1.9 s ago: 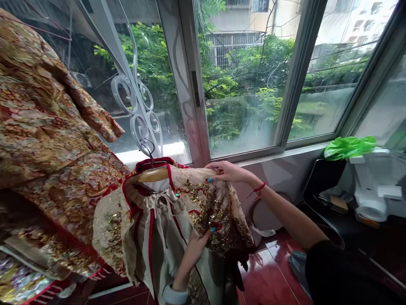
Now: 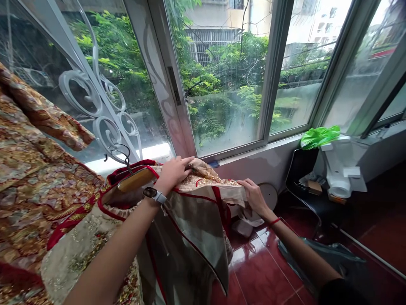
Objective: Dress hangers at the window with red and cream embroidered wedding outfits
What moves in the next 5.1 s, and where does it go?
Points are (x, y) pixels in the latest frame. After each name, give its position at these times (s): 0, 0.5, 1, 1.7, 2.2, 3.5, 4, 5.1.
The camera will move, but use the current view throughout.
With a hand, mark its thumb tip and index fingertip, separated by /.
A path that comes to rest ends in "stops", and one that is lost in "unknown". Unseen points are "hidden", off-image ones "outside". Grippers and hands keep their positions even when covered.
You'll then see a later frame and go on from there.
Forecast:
cream sequined jacket with red trim: (146, 230) (140, 233) (138, 233) (141, 230) (142, 232) (152, 245) (151, 245) (156, 247)
left hand: (191, 169)/(193, 158) (185, 171)/(194, 160) (181, 172)/(194, 162) (192, 169)/(192, 160) (190, 174)/(193, 165) outside outside outside
right hand: (244, 189)/(234, 186) (202, 235)/(194, 227) (212, 236)/(209, 215) (240, 218)/(226, 202) unknown

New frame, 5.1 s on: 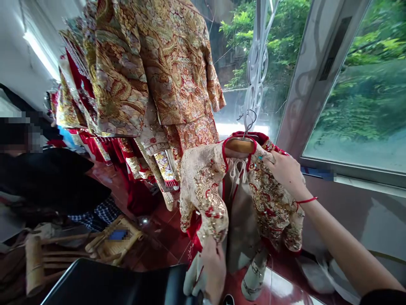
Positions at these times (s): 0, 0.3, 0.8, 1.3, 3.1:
cream sequined jacket with red trim: (238, 193) (240, 192) (239, 189) (237, 192) (230, 188)
left hand: (214, 243)/(217, 237) (213, 237)/(214, 227) (216, 238)/(216, 222) unknown
right hand: (264, 158)/(269, 163) (264, 156)/(268, 157) (232, 166)/(234, 165) (235, 156)/(232, 156) (283, 235)/(283, 237)

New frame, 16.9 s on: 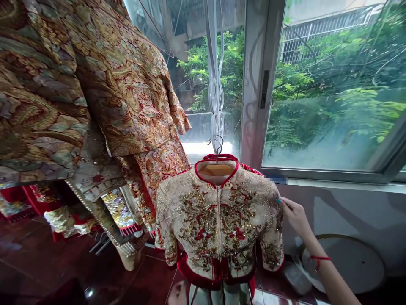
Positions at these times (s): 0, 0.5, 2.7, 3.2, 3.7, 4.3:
left hand: (180, 271)/(178, 278) (161, 218)/(164, 225) (191, 264)/(194, 272) unknown
right hand: (280, 199)/(274, 194) (272, 181)/(267, 178) (257, 245)/(256, 243) unknown

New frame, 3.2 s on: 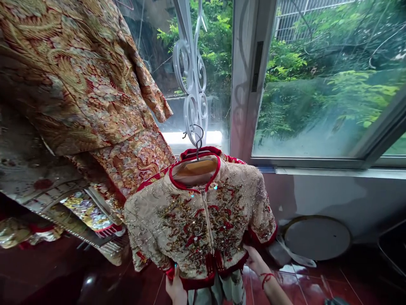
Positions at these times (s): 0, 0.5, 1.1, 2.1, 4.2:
cream sequined jacket with red trim: (205, 219) (204, 221) (204, 221) (203, 218) (208, 230)

